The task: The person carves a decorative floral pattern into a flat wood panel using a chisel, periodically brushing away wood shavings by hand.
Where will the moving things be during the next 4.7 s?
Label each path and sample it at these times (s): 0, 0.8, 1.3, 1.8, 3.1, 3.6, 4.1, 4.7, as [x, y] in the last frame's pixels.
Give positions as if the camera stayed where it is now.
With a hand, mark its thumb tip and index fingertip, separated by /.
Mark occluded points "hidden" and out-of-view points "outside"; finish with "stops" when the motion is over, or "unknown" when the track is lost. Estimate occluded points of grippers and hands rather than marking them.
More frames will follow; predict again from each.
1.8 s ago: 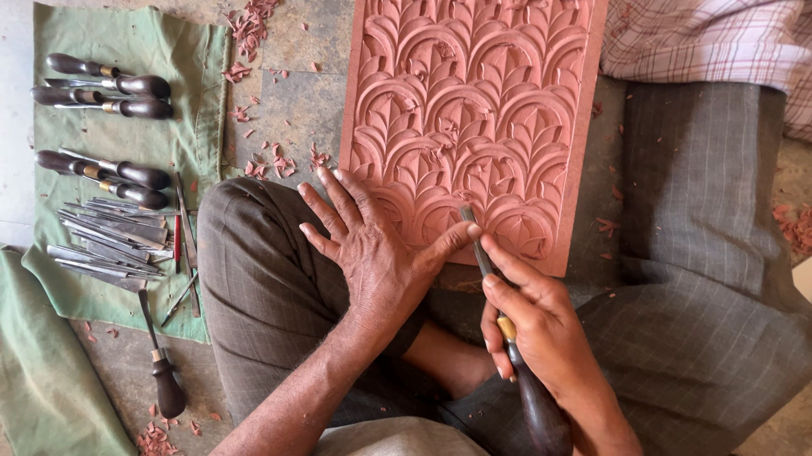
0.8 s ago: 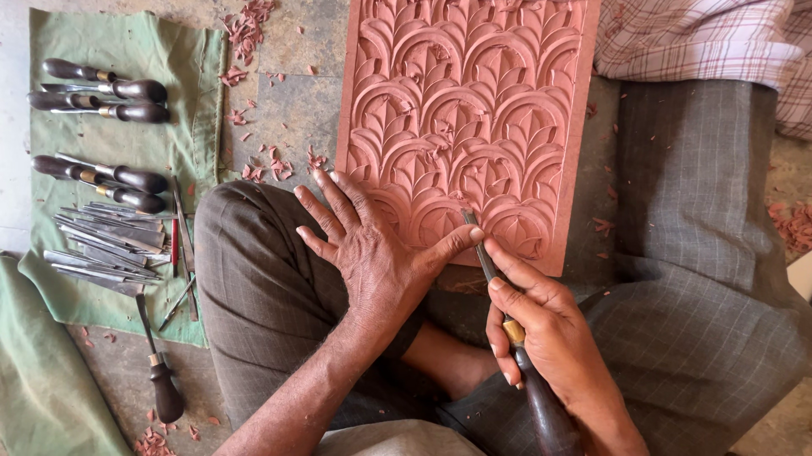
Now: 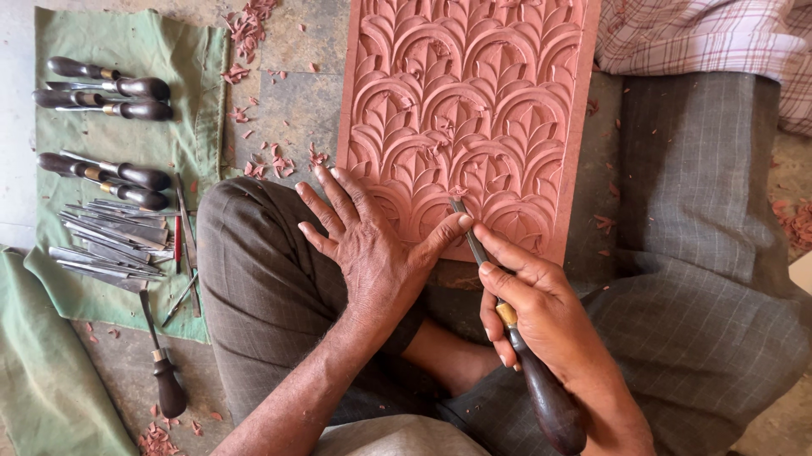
dark-handled carving chisel with brass ferrule: [507, 315] [510, 338] [511, 338] [509, 336] [502, 335] [494, 328] stops
left hand: [463, 226]/[335, 173] [468, 246]/[325, 179] [474, 244]/[327, 177] [470, 240]/[328, 177] [470, 239]/[326, 176] [462, 235]/[331, 175] stops
right hand: [485, 268]/[472, 221] [496, 293]/[484, 248] [493, 291]/[481, 243] [491, 287]/[477, 238] [486, 287]/[475, 237] [475, 283]/[466, 236] [484, 281]/[473, 235] [476, 279]/[469, 232]

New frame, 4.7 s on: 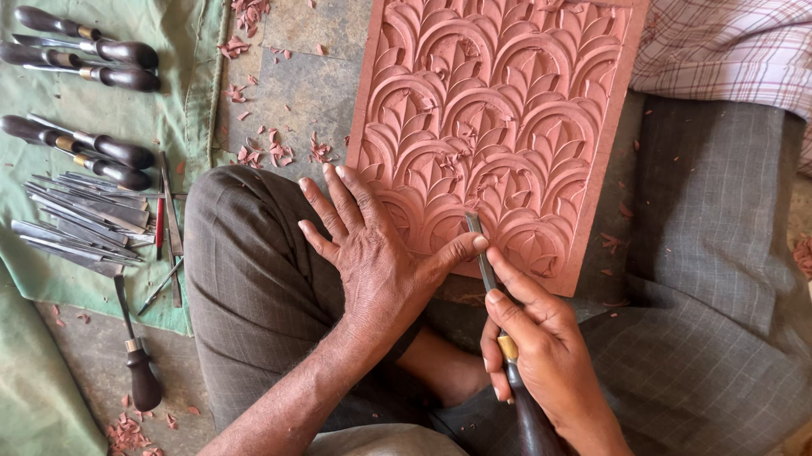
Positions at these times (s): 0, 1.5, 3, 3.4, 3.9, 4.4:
dark-handled carving chisel with brass ferrule: [507, 346] [525, 359] [503, 356] [492, 346] [555, 361] [497, 393]
left hand: [478, 245]/[340, 171] [487, 308]/[488, 286] [480, 249]/[466, 269] [472, 243]/[463, 265] [484, 288]/[475, 276] [440, 229]/[455, 263]
right hand: [491, 295]/[483, 243] [520, 313]/[526, 253] [491, 305]/[484, 256] [481, 298]/[477, 248] [556, 313]/[566, 249] [490, 349]/[486, 286]

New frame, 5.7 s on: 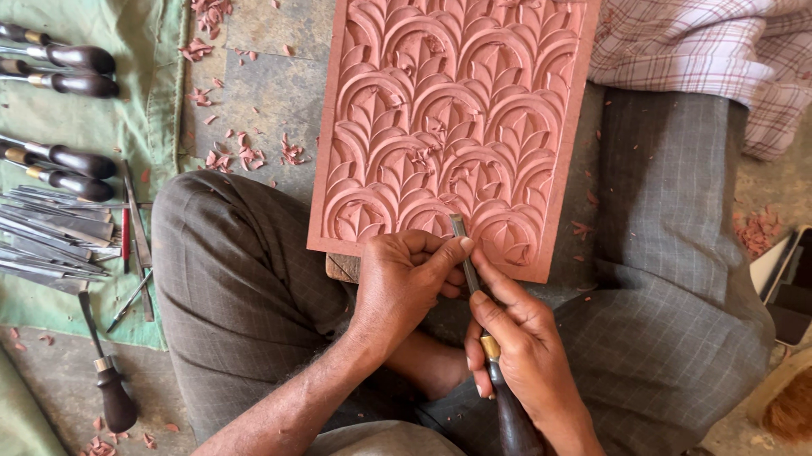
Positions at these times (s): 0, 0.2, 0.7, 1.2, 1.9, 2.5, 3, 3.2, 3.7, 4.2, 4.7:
dark-handled carving chisel with brass ferrule: [490, 347] [490, 346] [486, 341] [490, 337] [489, 340] [526, 390] [517, 368] [508, 364] [515, 371] [457, 362] [457, 347]
reddish carved floral wood panel: [452, 122] [452, 122] [452, 122] [452, 122] [452, 122] [452, 122] [451, 105] [455, 104] [453, 95] stops
worn brown wooden support block: [341, 267] [341, 267] [341, 267] [341, 267] [341, 267] [341, 267] [415, 255] [396, 244] [323, 221] stops
left hand: [465, 243]/[463, 261] [464, 242]/[463, 258] [462, 238]/[458, 260] [463, 239]/[458, 262] [453, 239]/[453, 264] [342, 220]/[280, 192] [304, 177]/[278, 154] [295, 165]/[254, 139] [481, 349]/[478, 327] [454, 276]/[448, 295] [486, 259]/[375, 140]
right hand: [479, 298]/[470, 249] [476, 296]/[469, 248] [474, 293]/[465, 246] [479, 289]/[469, 246] [477, 292]/[470, 241] [550, 355]/[573, 304] [537, 337]/[563, 291] [526, 332]/[550, 287] [540, 341]/[553, 297] [454, 362]/[461, 311] [467, 315]/[490, 272]

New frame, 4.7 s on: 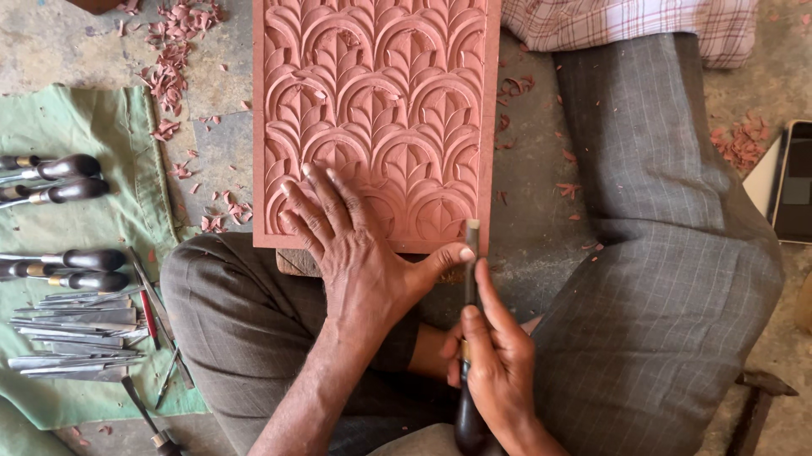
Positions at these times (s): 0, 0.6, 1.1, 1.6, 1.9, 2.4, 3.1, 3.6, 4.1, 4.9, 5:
dark-handled carving chisel with brass ferrule: [467, 348] [463, 343] [464, 342] [463, 336] [469, 329] [471, 338] [479, 325] [479, 338] [484, 326] [492, 323] [491, 321]
left hand: [467, 255]/[326, 172] [469, 254]/[325, 171] [470, 250]/[322, 170] [468, 245]/[321, 169] [468, 241]/[318, 168] [468, 247]/[320, 169] [463, 237]/[319, 166] [468, 245]/[319, 170] [464, 238]/[319, 169] stops
right hand: [469, 314]/[481, 265] [468, 304]/[473, 257] [467, 301]/[472, 255] [465, 294]/[471, 247] [467, 289]/[471, 242] [469, 296]/[472, 250] [472, 285]/[468, 237] [475, 295]/[473, 249] [477, 283]/[469, 238] stops

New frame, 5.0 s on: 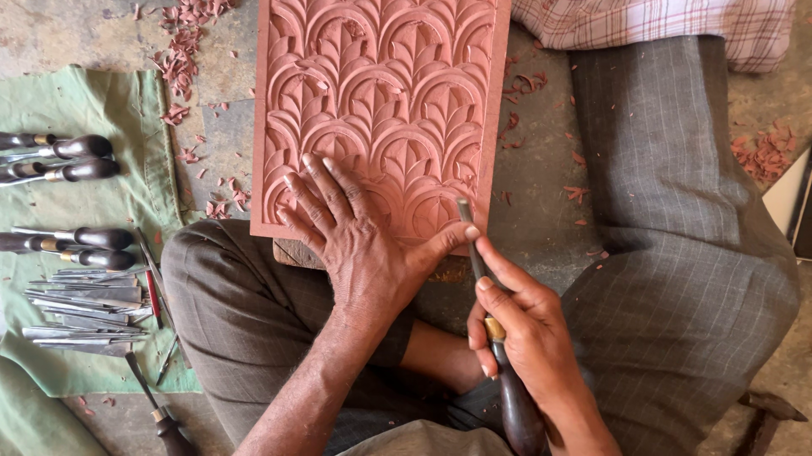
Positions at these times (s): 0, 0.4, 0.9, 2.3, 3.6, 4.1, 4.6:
dark-handled carving chisel with brass ferrule: [494, 328] [481, 343] [479, 343] [490, 342] [495, 338] [498, 333] [510, 331]
right hand: [486, 285]/[477, 238] [476, 305]/[479, 255] [477, 300]/[479, 252] [484, 298]/[481, 252] [487, 293]/[479, 245] [487, 287]/[481, 240] [495, 285]/[482, 240]

